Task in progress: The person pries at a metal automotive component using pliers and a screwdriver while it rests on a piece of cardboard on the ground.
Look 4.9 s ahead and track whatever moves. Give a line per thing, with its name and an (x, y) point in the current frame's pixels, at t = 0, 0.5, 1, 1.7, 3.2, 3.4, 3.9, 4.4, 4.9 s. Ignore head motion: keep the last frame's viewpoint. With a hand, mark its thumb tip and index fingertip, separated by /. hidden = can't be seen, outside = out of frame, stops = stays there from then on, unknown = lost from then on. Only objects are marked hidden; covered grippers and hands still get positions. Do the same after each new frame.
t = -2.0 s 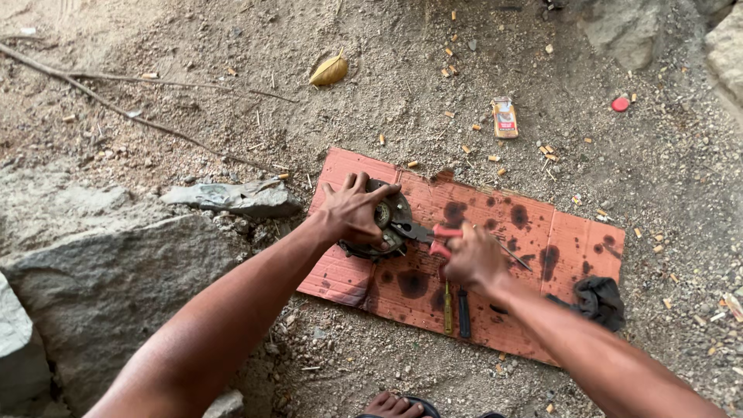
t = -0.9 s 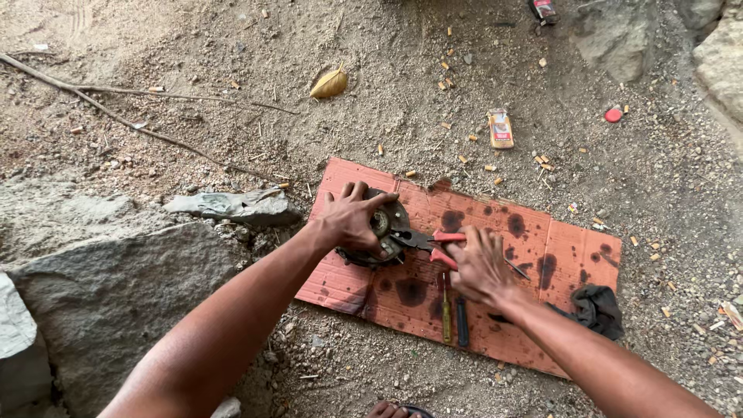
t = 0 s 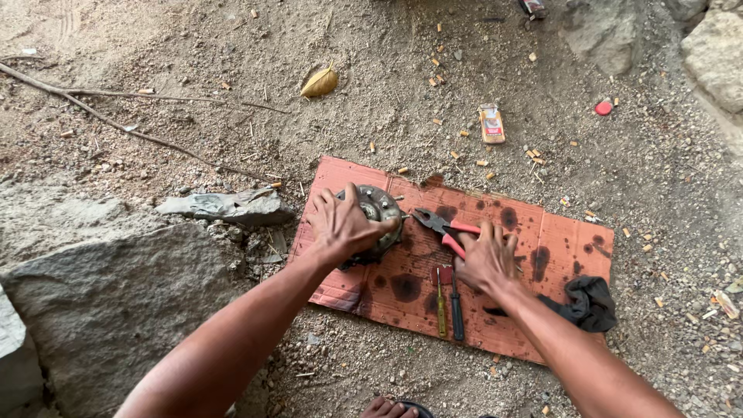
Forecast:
left hand: (394, 221)/(347, 195) (382, 258)/(373, 186) (375, 248)/(369, 236) (377, 238)/(383, 233) (370, 239)/(360, 238) (370, 244)/(367, 236) (375, 238)/(366, 235) (375, 231)/(362, 236) (382, 237)/(377, 236)
right hand: (458, 258)/(464, 241) (385, 223)/(384, 215) (386, 226)/(386, 214) (384, 217)/(399, 221) (398, 212)/(397, 212) (397, 207)/(400, 211) (397, 210)/(394, 213) (398, 212)/(396, 211) (397, 216)/(396, 218)

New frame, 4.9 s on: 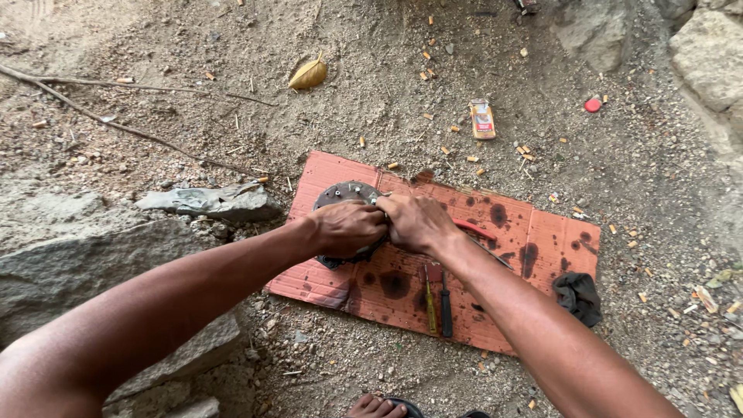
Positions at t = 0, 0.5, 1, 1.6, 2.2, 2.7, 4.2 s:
left hand: (377, 232)/(372, 231) (366, 228)/(356, 231) (371, 231)/(366, 225) (370, 238)/(367, 224) (373, 231)/(366, 224) (364, 228)/(353, 228) (364, 232)/(359, 232)
right hand: (392, 211)/(391, 213) (393, 207)/(397, 215) (390, 203)/(391, 208) (391, 202)/(393, 208) (398, 208)/(393, 210) (397, 211)/(406, 214) (395, 235)/(405, 231)

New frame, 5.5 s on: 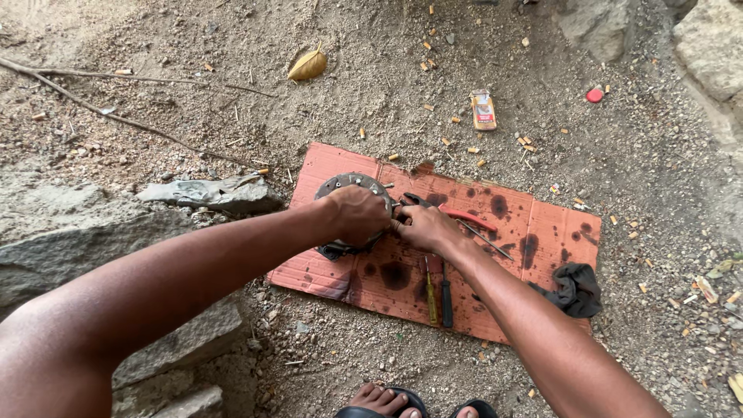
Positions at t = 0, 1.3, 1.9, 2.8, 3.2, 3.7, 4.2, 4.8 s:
left hand: (369, 221)/(360, 220) (363, 215)/(355, 217) (373, 224)/(367, 225) (354, 248)/(357, 176) stops
right hand: (390, 223)/(403, 215) (394, 224)/(402, 221) (399, 227)/(402, 219) (372, 227)/(379, 221) (371, 233)/(375, 223) (375, 241)/(363, 226) stops

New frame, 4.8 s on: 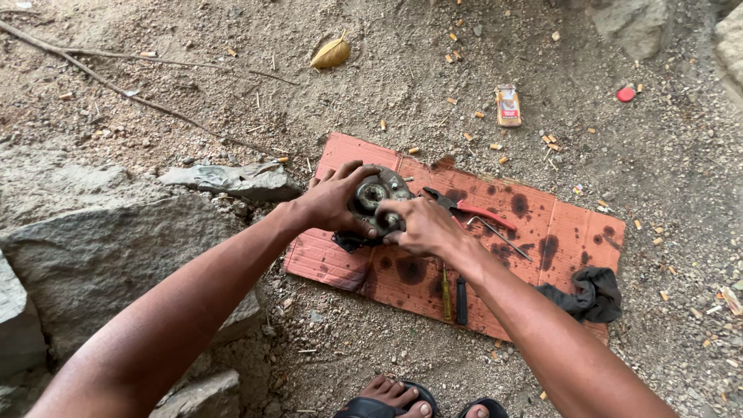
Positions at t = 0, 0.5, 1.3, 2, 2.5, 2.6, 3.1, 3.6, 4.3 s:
right hand: (395, 235)/(383, 222) (394, 212)/(400, 215) (384, 208)/(398, 216) (384, 211)/(402, 220) (383, 216)/(402, 218) (388, 216)/(400, 215) stops

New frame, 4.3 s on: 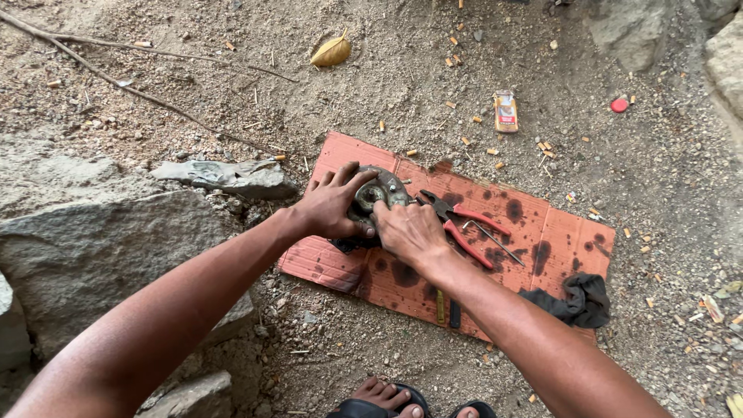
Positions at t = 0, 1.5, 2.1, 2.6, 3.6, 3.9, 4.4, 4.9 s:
round dark metal automotive component: (373, 206) (376, 205) (381, 182) (381, 179) (383, 173) stops
red-handled pliers: (453, 215) (453, 215) (452, 216) (451, 213) (427, 229) (424, 239) (433, 224) (429, 223)
left hand: (372, 238)/(376, 171) (371, 249)/(377, 173) (361, 228)/(395, 160) (403, 166)/(372, 144) (402, 143)/(374, 139) (401, 147)/(374, 141) (405, 142)/(375, 137) (404, 144)/(374, 135)
right hand: (384, 213)/(394, 218) (409, 222)/(422, 231) (464, 259)/(463, 232) (470, 239)/(464, 213) (444, 248)/(428, 230) (445, 267)/(417, 254) (439, 237)/(440, 219) (434, 233)/(435, 214)

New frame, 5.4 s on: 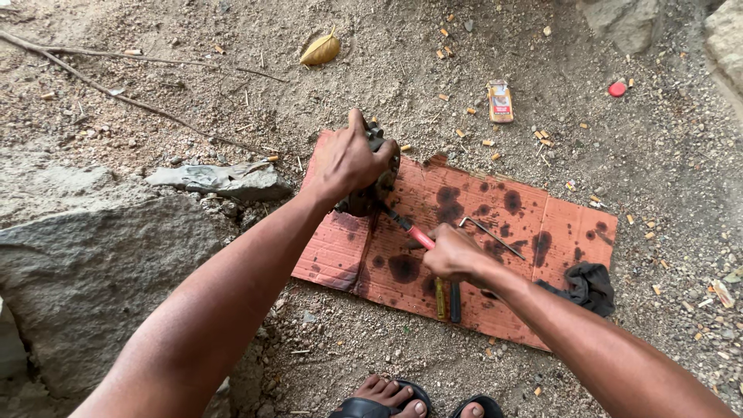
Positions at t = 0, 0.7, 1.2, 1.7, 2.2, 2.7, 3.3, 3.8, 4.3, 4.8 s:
right hand: (446, 264)/(435, 244) (439, 237)/(426, 220) (421, 232)/(426, 209) (438, 250)/(438, 249) (456, 258)/(426, 227) (423, 234)/(429, 211) (419, 236)/(431, 224) (416, 243)/(436, 255) (433, 269)/(401, 262) (439, 245)/(420, 218)

